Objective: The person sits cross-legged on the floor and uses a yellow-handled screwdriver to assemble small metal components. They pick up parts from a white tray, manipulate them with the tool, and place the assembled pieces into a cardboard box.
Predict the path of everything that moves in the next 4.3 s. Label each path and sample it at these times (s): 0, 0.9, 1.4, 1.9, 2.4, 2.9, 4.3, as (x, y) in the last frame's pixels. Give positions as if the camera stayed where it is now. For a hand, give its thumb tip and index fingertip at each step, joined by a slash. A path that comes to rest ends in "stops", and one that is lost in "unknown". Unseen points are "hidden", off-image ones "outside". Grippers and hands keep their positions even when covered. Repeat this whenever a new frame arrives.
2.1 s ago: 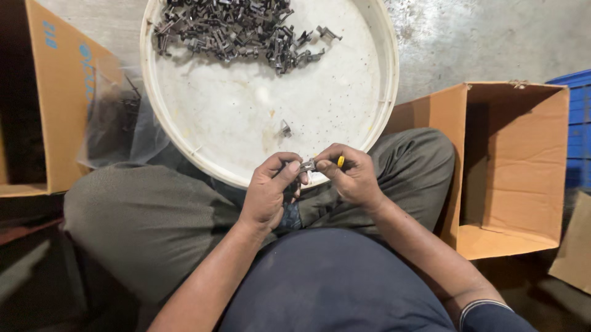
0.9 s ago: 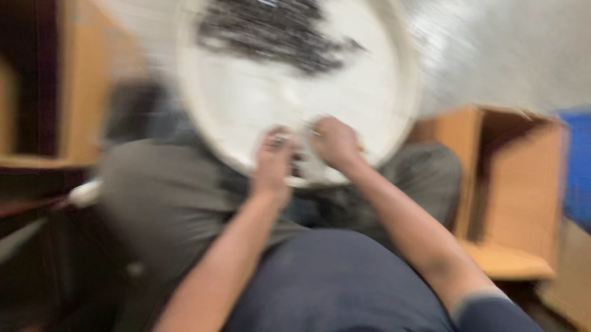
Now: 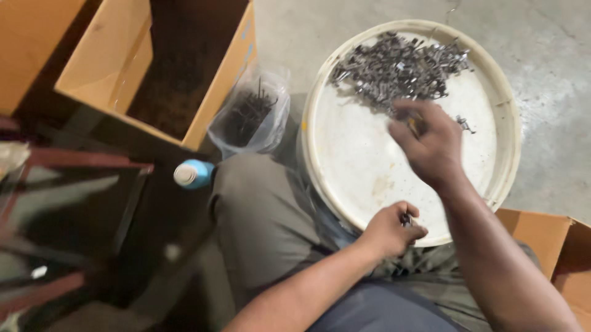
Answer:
yellow-handled screwdriver: (415, 124) (448, 156) (410, 232) (403, 244) (416, 243) (409, 248) (414, 242)
handful of small dark metal parts: (406, 220) (380, 231) (378, 238) (377, 239) (381, 241) stops
small bent metal bracket: (464, 124) (438, 154) (405, 226) (395, 234) (403, 231) (408, 238) (408, 238)
left hand: (424, 231)/(418, 220) (398, 229)/(394, 224) (398, 221)/(396, 225) (396, 218)/(390, 221) (403, 223)/(398, 221) (403, 230)/(400, 228) (399, 231)/(393, 234)
right hand: (394, 125)/(401, 106) (438, 158)/(445, 153) (399, 231)/(403, 212) (386, 245)/(402, 241) (401, 240)/(406, 236) (392, 246)/(409, 249) (397, 239)/(415, 249)

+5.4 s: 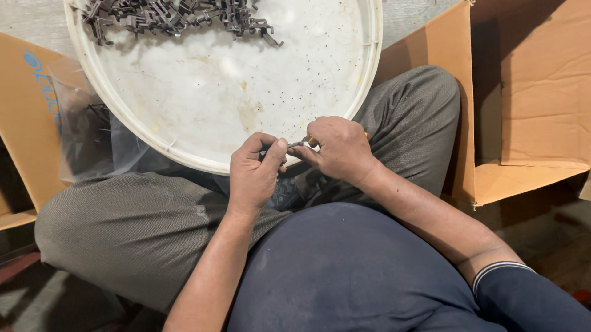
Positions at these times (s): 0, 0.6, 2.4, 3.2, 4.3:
yellow-handled screwdriver: (313, 141) (314, 142) hidden hidden (327, 130)
handful of small dark metal parts: (276, 170) (277, 170) (294, 161) (282, 166) (304, 175)
left hand: (284, 141)/(283, 150) (284, 140)/(285, 150) (280, 130)/(282, 135) (282, 139)/(281, 146) (308, 141)/(309, 152)
right hand: (292, 149)/(319, 144) (292, 150)/(319, 145) (303, 141)/(311, 127) (306, 140)/(315, 138) (316, 134)/(312, 139)

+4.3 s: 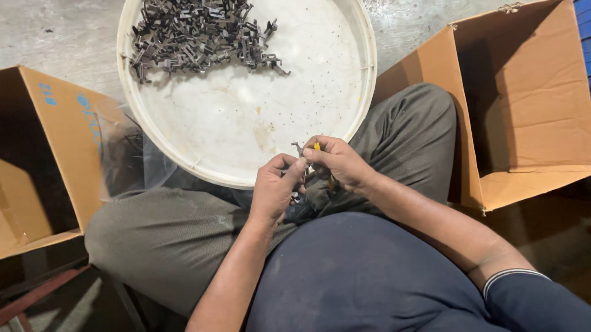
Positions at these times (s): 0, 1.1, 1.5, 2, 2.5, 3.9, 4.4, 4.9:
yellow-handled screwdriver: (318, 148) (310, 164) (309, 167) (310, 172) (308, 168) (312, 163) (312, 170) (313, 173)
left hand: (299, 158)/(301, 169) (289, 150)/(292, 163) (290, 151)/(293, 163) (291, 151)/(292, 163) (292, 152)/(293, 164) (287, 157)/(292, 160) (289, 161)/(292, 165) (291, 160)/(293, 165)
right hand: (307, 152)/(305, 157) (294, 191)/(316, 169) (294, 191)/(317, 169) (294, 188)/(318, 173) (293, 191)/(318, 170) (301, 195)/(311, 166) (301, 202)/(318, 173) (301, 202)/(319, 177)

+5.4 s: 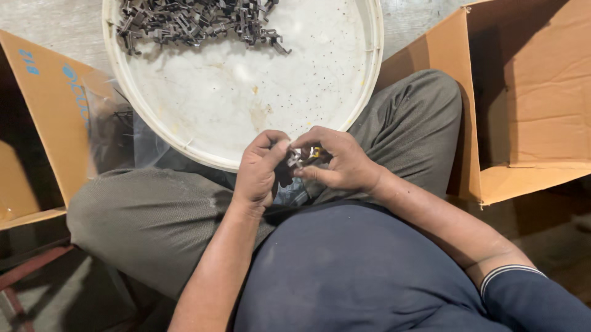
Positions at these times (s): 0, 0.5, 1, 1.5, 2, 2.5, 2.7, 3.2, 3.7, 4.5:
yellow-handled screwdriver: (316, 152) (317, 141) (317, 146) (315, 145) (320, 146) (324, 147) (322, 148) (315, 122) (302, 65) (309, 156)
handful of small dark metal parts: (283, 173) (288, 171) (289, 173) (288, 172) (289, 173) (287, 170) (289, 168) (266, 154) (260, 155) (276, 162)
small bent metal bracket: (282, 49) (282, 49) (282, 49) (282, 49) (282, 49) (282, 49) (282, 49) (282, 49) (286, 61) (288, 134)
left hand: (285, 142)/(287, 142) (288, 145)/(294, 146) (290, 149)/(298, 148) (290, 148)/(298, 147) (291, 148)/(297, 150) (286, 144)/(293, 147) (289, 143)/(295, 149) (242, 128)/(262, 123) (259, 129)/(260, 140) (273, 123)/(282, 130)
right hand: (300, 173)/(301, 151) (294, 156)/(319, 145) (295, 159)/(324, 152) (295, 156)/(323, 152) (294, 157)/(322, 154) (300, 150)/(309, 138) (296, 150)/(307, 145) (292, 137)/(296, 116) (294, 73)/(301, 67) (307, 153)/(304, 149)

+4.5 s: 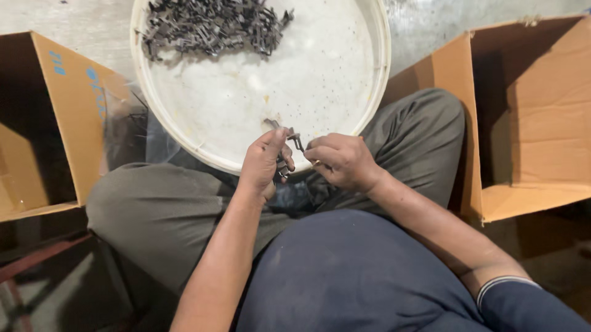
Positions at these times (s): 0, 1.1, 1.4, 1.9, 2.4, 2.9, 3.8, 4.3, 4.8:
yellow-handled screwdriver: (315, 162) (315, 164) (314, 165) (313, 166) (317, 159) (321, 151) stops
small bent metal bracket: (296, 141) (303, 165) (303, 165) (303, 165) (303, 164) (304, 154) stops
left hand: (282, 131)/(291, 138) (295, 162)/(294, 159) (297, 163)/(298, 160) (298, 163)/(298, 161) (297, 162)/(297, 162) (290, 149)/(293, 155) stops
right hand: (314, 160)/(311, 156) (301, 179)/(320, 166) (299, 179)/(318, 169) (299, 178)/(323, 170) (299, 174)/(322, 170) (300, 158)/(324, 153) (301, 159)/(327, 156) stops

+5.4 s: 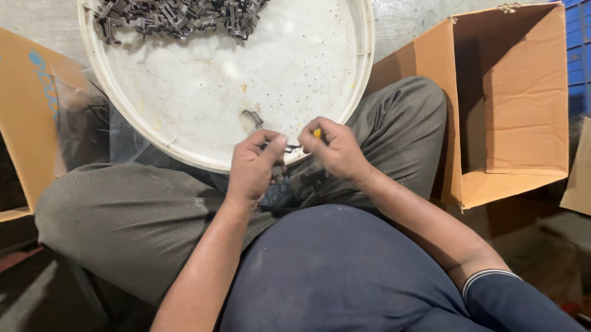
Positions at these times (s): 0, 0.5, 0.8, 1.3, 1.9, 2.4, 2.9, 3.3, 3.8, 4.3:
yellow-handled screwdriver: (317, 135) (311, 144) (311, 146) (309, 147) (321, 131) (320, 134) (305, 151) (303, 154) stops
handful of small dark metal parts: (277, 170) (280, 170) (282, 171) (282, 171) (285, 163) (295, 166) (282, 168) (281, 169) (279, 168) (276, 166)
left hand: (284, 136)/(286, 142) (287, 135)/(287, 145) (291, 138)/(289, 149) (290, 138)/(289, 148) (302, 148)/(301, 146) (295, 139)/(299, 145) (283, 134)/(284, 144) (285, 137)/(286, 147) (280, 134)/(281, 145) (274, 132)/(276, 143)
right hand: (301, 142)/(304, 138) (293, 155)/(315, 146) (298, 155)/(316, 147) (298, 156)/(315, 151) (305, 134)/(303, 135) (303, 143)/(300, 133) (290, 176)/(309, 153) (289, 176)/(314, 158) (297, 155)/(298, 146) (302, 149)/(290, 139)

